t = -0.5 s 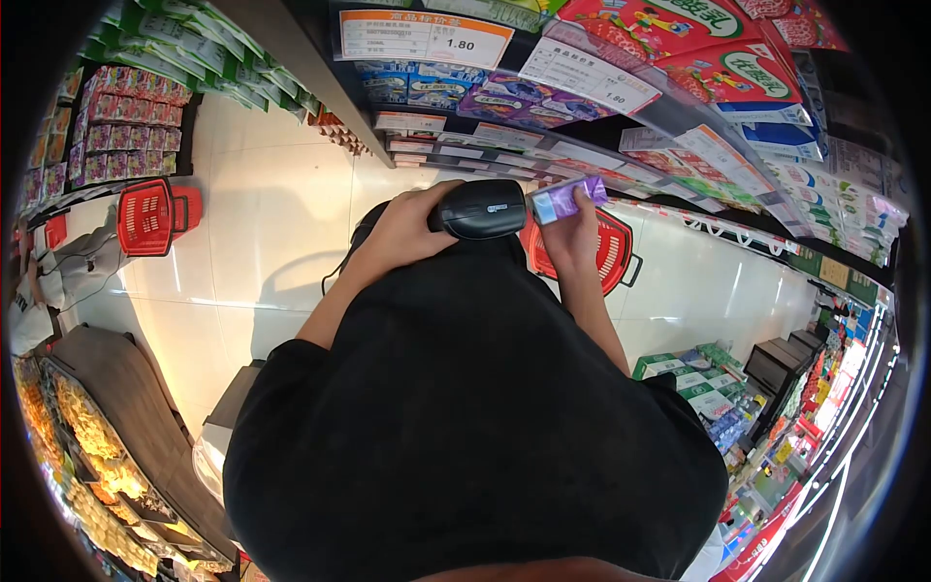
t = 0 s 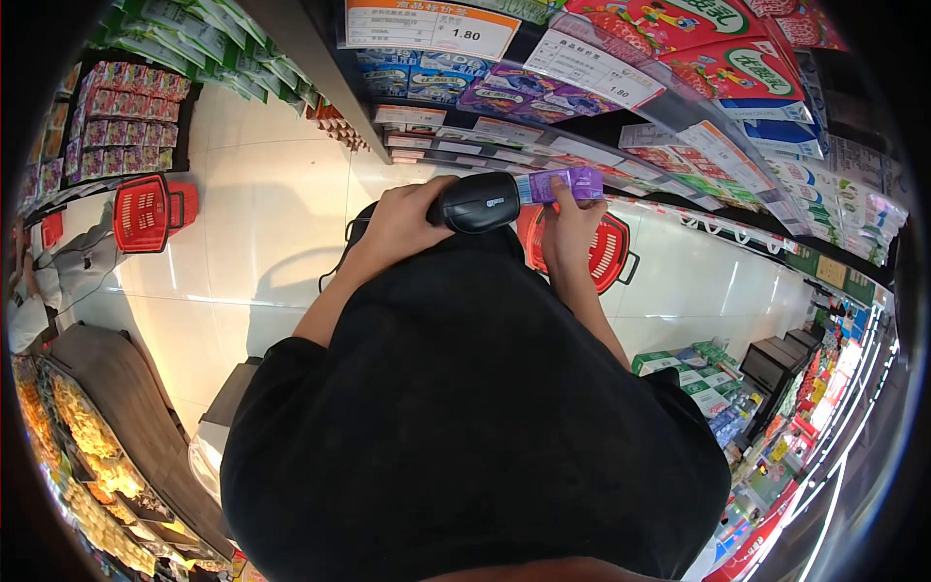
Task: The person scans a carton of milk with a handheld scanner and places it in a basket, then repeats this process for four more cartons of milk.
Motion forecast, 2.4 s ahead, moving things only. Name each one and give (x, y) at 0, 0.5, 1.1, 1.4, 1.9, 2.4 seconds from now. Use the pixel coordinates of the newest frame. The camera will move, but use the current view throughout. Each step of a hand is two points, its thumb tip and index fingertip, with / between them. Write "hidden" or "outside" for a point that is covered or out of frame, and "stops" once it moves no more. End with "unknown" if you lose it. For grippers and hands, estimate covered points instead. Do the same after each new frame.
small purple milk carton: (561, 185) (561, 184) (559, 185) (585, 196) (609, 156) (598, 121)
right hand: (555, 179)/(583, 180) (556, 180)/(583, 179) (569, 179)/(583, 174) (618, 186)/(568, 156) (622, 151)/(648, 145) (574, 126)/(619, 103)

